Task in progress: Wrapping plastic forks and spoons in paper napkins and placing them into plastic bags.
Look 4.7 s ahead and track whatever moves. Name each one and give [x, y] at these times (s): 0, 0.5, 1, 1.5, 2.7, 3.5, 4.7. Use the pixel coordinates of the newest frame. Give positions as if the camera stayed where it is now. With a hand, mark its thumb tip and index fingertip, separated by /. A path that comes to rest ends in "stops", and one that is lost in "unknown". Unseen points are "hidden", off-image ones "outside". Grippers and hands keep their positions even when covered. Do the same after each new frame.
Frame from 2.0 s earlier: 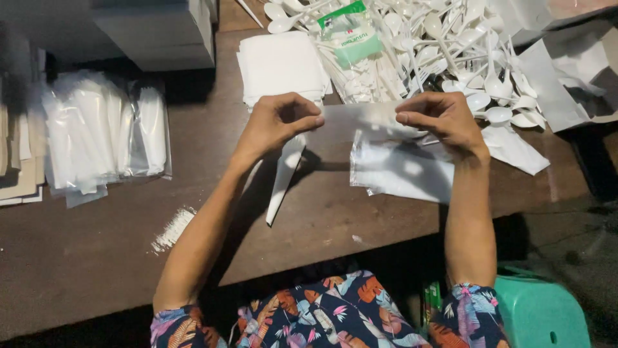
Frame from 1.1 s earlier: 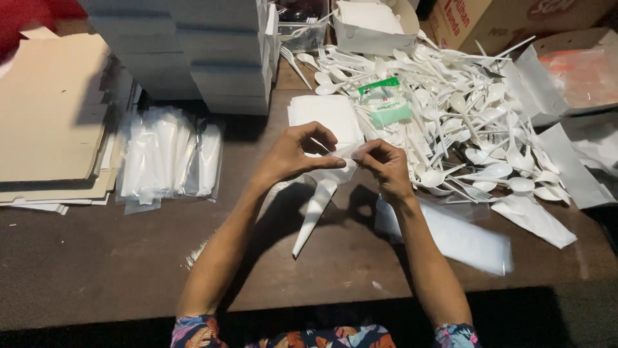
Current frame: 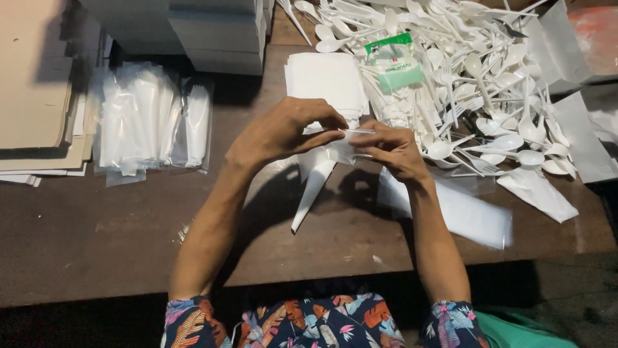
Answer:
clear plastic bag: [333, 147] [334, 142] [314, 132] [295, 130] [289, 132] [295, 130] [297, 149]
napkin-wrapped cutlery roll: [313, 187] [313, 187] [313, 187] [310, 193] [333, 173] [357, 137] [336, 117]
left hand: [339, 135]/[337, 133] [346, 151]/[342, 133] [312, 131]/[308, 122] [297, 127]/[290, 115] [296, 129]/[288, 116] [317, 146]/[304, 132] [332, 131]/[326, 97]
right hand: [358, 151]/[354, 141] [348, 157]/[350, 133] [340, 159]/[336, 145] [319, 183]/[302, 175] [353, 177]/[344, 168] [391, 146]/[379, 129] [362, 122]/[335, 61]

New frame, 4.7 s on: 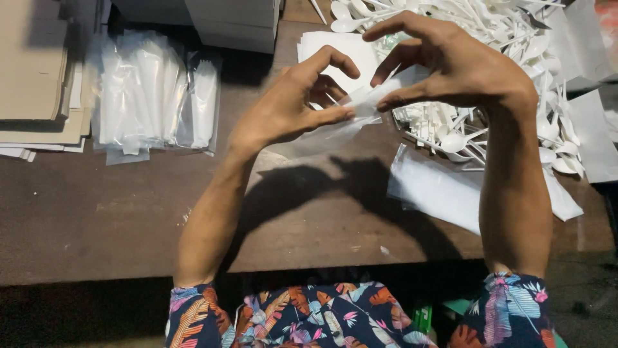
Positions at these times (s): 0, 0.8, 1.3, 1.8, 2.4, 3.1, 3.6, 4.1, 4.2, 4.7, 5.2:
clear plastic bag: [317, 135] [317, 126] [319, 129] [320, 132] [326, 117] [346, 117] [354, 133] [362, 146] [365, 146] [368, 150] [370, 143]
napkin-wrapped cutlery roll: [362, 104] [342, 112] [329, 120] [327, 124] [338, 112] [346, 117] [356, 133] [365, 148] [368, 148] [373, 153] [375, 146]
paper-wrapped toothpick: hidden hidden hidden hidden hidden hidden [414, 135] [447, 122] [448, 127] [431, 118] [398, 112]
left hand: [355, 118]/[352, 81] [354, 89]/[357, 80] [358, 80]/[362, 81] [360, 81]/[363, 80] [357, 130]/[355, 92] [362, 108]/[359, 109] [368, 121]/[369, 122] [377, 133]/[377, 134] [382, 134]/[381, 135] [384, 139]/[384, 137] [389, 127]/[389, 125]
right hand: [387, 110]/[364, 42] [374, 90]/[383, 72] [374, 95]/[381, 83] [375, 92]/[368, 97] [389, 92]/[393, 87] [417, 104]/[422, 97] [416, 136]/[427, 133] [463, 126]/[469, 119] [473, 125]/[477, 120] [456, 112]/[467, 109] [419, 102]/[422, 94]

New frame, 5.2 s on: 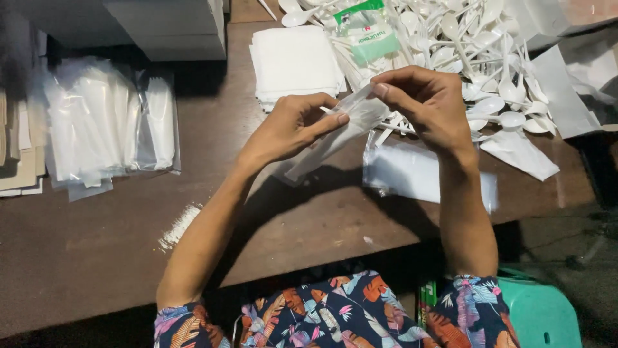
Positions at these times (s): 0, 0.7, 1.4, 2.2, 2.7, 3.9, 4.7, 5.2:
clear plastic bag: [330, 137] [329, 127] [357, 94] [355, 80] [352, 72] [181, 104] [186, 107] [186, 107]
napkin-wrapped cutlery roll: [335, 139] [335, 131] [362, 94] [360, 85] [355, 74] [181, 107] [185, 103] [185, 103]
left hand: [345, 118]/[348, 115] [339, 98]/[345, 100] [348, 118]/[350, 93] [352, 119]/[352, 88] [340, 112]/[343, 101] [183, 150]/[149, 124] [278, 102]/[283, 84] [274, 80]/[284, 79]
right hand: [372, 88]/[374, 79] [354, 70]/[350, 73] [368, 74]/[366, 45] [355, 69]/[364, 50] [368, 41]/[373, 30] [188, 71]/[192, 72] [326, 93]/[319, 80] [328, 86]/[322, 80]

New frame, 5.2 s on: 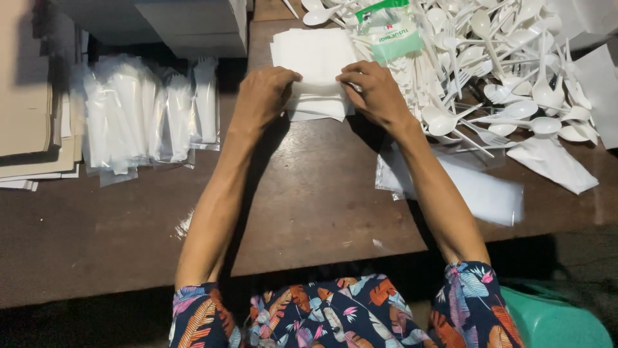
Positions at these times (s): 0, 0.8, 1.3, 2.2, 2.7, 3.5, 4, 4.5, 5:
white paper napkin: [314, 60] [313, 68] [316, 162] [317, 185] [311, 192] [309, 186] stops
white plastic spoon: [441, 123] [441, 123] [441, 123] [441, 123] [435, 122] [517, 99] [547, 84] [449, 69] [340, 116]
white plastic fork: hidden hidden hidden hidden hidden hidden [479, 70] [448, 110] [350, 132]
left hand: [290, 79]/[301, 78] [292, 81]/[291, 74] [305, 150]/[307, 135] [308, 214]/[306, 164] [348, 190]/[357, 139] [452, 75]/[453, 60] [512, 38]/[507, 36] [441, 88]/[438, 79] [330, 106]/[320, 90]
right hand: [344, 85]/[338, 80] [350, 80]/[345, 71] [341, 188]/[334, 175] [324, 218]/[320, 163] [438, 131]/[428, 115] [509, 108]/[513, 98] [528, 99]/[529, 93] [453, 101]/[457, 88] [360, 132]/[349, 124]

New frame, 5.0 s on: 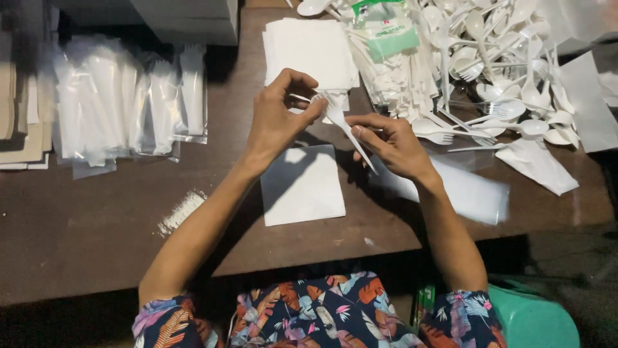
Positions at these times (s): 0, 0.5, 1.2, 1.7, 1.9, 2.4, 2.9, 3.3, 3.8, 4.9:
white paper napkin: [302, 185] [302, 185] [302, 185] [303, 184] [302, 185] [291, 193] [294, 192] [295, 192] [283, 178] [293, 170]
white plastic spoon: [335, 112] [277, 148] [265, 167] [268, 168] [267, 168] hidden hidden hidden [260, 145] [285, 125]
white plastic fork: [346, 129] [293, 157] [285, 173] [297, 180] [296, 180] hidden hidden hidden [273, 151] [293, 129]
left hand: [325, 101]/[316, 83] [271, 146]/[279, 131] [266, 157]/[266, 146] [286, 179]/[281, 173] [286, 175]/[281, 172] [280, 175]/[277, 156] [275, 181]/[274, 169] [275, 181]/[275, 171] [289, 170]/[258, 98] [304, 168]/[296, 153]
right hand: [356, 130]/[344, 121] [312, 168]/[311, 160] [298, 178]/[303, 172] [327, 154]/[330, 146] [324, 157]/[324, 150] [297, 199]/[291, 182] [302, 184]/[301, 177] [304, 188]/[311, 180] [299, 173]/[310, 172] [302, 174]/[302, 159]

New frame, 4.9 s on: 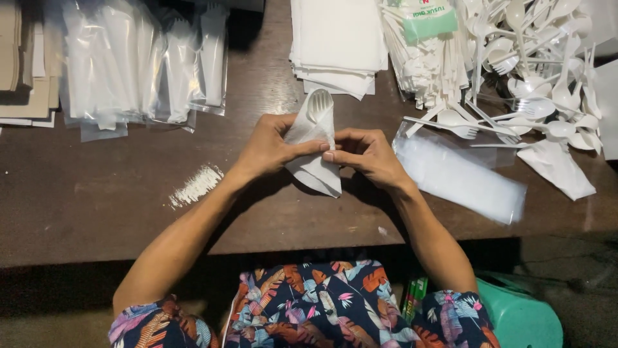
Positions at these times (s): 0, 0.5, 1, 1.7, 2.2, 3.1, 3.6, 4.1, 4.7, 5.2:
white paper napkin: [316, 153] [329, 130] [320, 142] [329, 146] [317, 130] [316, 128] [316, 139] [327, 132] stops
white plastic spoon: [320, 102] [352, 78] [343, 85] [306, 103] [279, 92] [297, 101] [309, 100] [329, 86] [340, 88] [348, 88]
white plastic fork: [320, 109] [349, 85] [340, 92] [308, 108] [283, 97] [300, 105] [310, 106] [329, 93] [338, 94] [345, 93]
left hand: [329, 151]/[322, 134] [320, 136]/[310, 122] [311, 129]/[302, 92] [327, 133]/[322, 121] [313, 116]/[303, 107] [326, 125]/[309, 111] [327, 129]/[312, 111] [323, 123]/[309, 97] [321, 125]/[307, 96] [325, 133]/[322, 117]
right hand: [324, 157]/[325, 142] [342, 128]/[348, 120] [333, 142]/[336, 133] [317, 161]/[325, 155] [327, 129]/[326, 139] [317, 143]/[320, 123] [316, 146]/[314, 133] [321, 130]/[322, 122] [324, 133]/[327, 127] [326, 127]/[327, 125]

